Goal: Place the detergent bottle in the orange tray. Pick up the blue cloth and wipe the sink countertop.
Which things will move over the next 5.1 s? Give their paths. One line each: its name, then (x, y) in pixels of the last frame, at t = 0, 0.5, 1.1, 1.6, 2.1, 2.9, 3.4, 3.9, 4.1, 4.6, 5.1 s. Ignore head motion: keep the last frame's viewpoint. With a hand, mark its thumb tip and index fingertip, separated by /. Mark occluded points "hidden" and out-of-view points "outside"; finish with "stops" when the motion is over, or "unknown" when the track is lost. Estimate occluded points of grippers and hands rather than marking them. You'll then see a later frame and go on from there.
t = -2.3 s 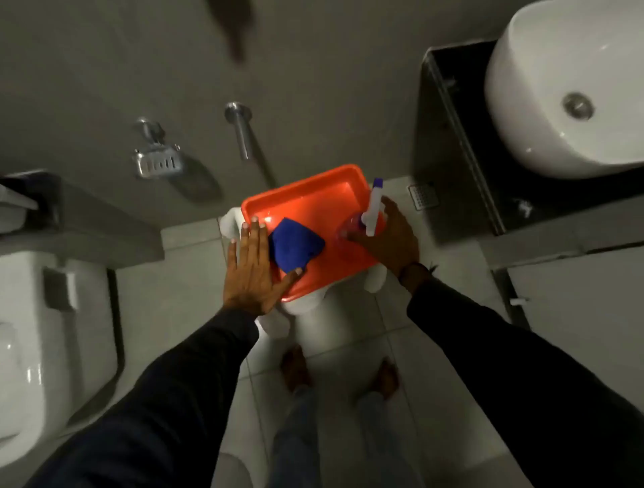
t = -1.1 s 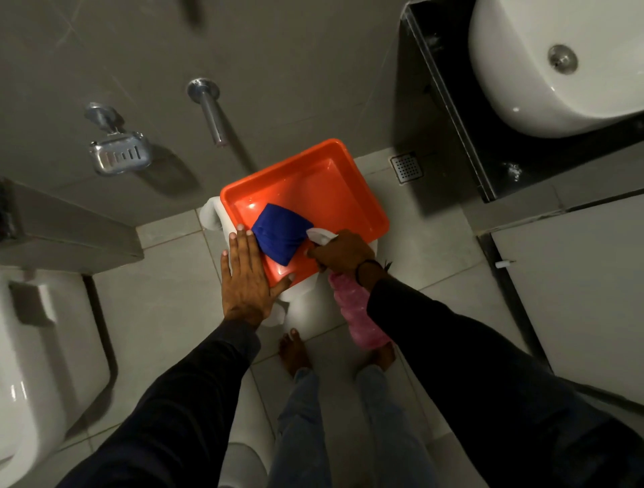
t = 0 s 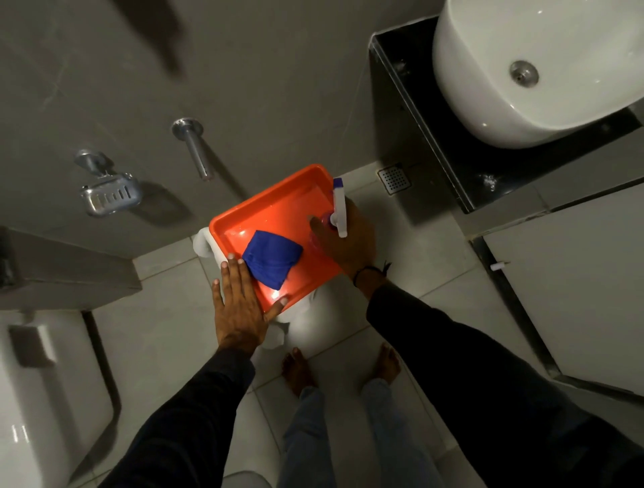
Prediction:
folded blue cloth: (272, 258) (274, 258) (284, 274) (458, 263) (494, 195) (480, 193) (456, 145) (405, 67) (401, 61) (401, 48) (400, 73)
left hand: (284, 298)/(239, 265) (252, 257)/(239, 255) (265, 271)/(252, 264) (447, 269)/(438, 263) (477, 194)/(471, 190) (495, 220)/(488, 183) (476, 145)/(451, 127) (420, 76)/(408, 52) (419, 76)/(406, 53) (414, 59)/(404, 39) (415, 84)/(399, 60)
right hand: (309, 218)/(332, 207) (282, 258)/(294, 268) (294, 284)/(306, 291) (485, 266)/(489, 270) (511, 203)/(512, 211) (529, 79)/(535, 62) (520, 78)/(526, 46) (505, 87)/(528, 44) (509, 85)/(527, 46) (512, 80)/(525, 49) (507, 85)/(525, 49)

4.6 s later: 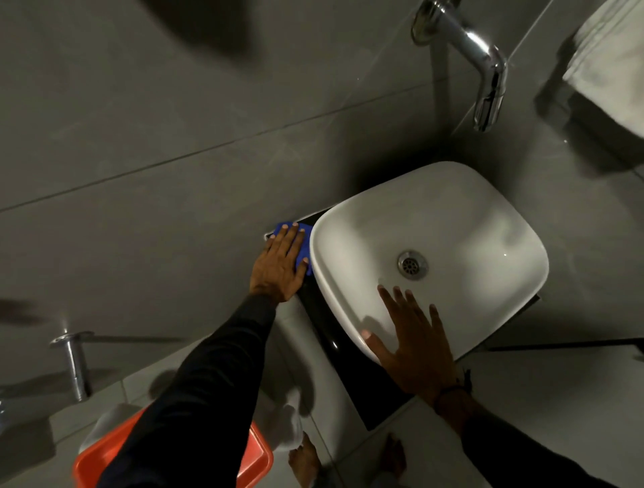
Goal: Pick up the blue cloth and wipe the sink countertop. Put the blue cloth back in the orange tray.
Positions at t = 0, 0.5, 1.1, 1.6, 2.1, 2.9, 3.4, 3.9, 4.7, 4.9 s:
folded blue cloth: (293, 246) (290, 275) (370, 399) (389, 430) (378, 405) (520, 308) (526, 311) (425, 387) (384, 417) (360, 466)
left hand: (302, 262)/(296, 237) (302, 289)/(287, 263) (389, 428)/(369, 393) (339, 409)/(328, 366) (375, 354)/(360, 310) (373, 356)/(355, 314) (376, 355)/(357, 312) (366, 364)/(343, 321) (363, 430)/(356, 435) (344, 482)/(339, 487)
right hand: (367, 332)/(386, 284) (366, 333)/(386, 285) (369, 336)/(385, 291) (410, 423)/(412, 398) (380, 435)/(374, 395) (523, 329)/(512, 300) (515, 335)/(512, 305) (418, 424)/(415, 376) (395, 417)/(406, 426) (370, 463)/(375, 461)

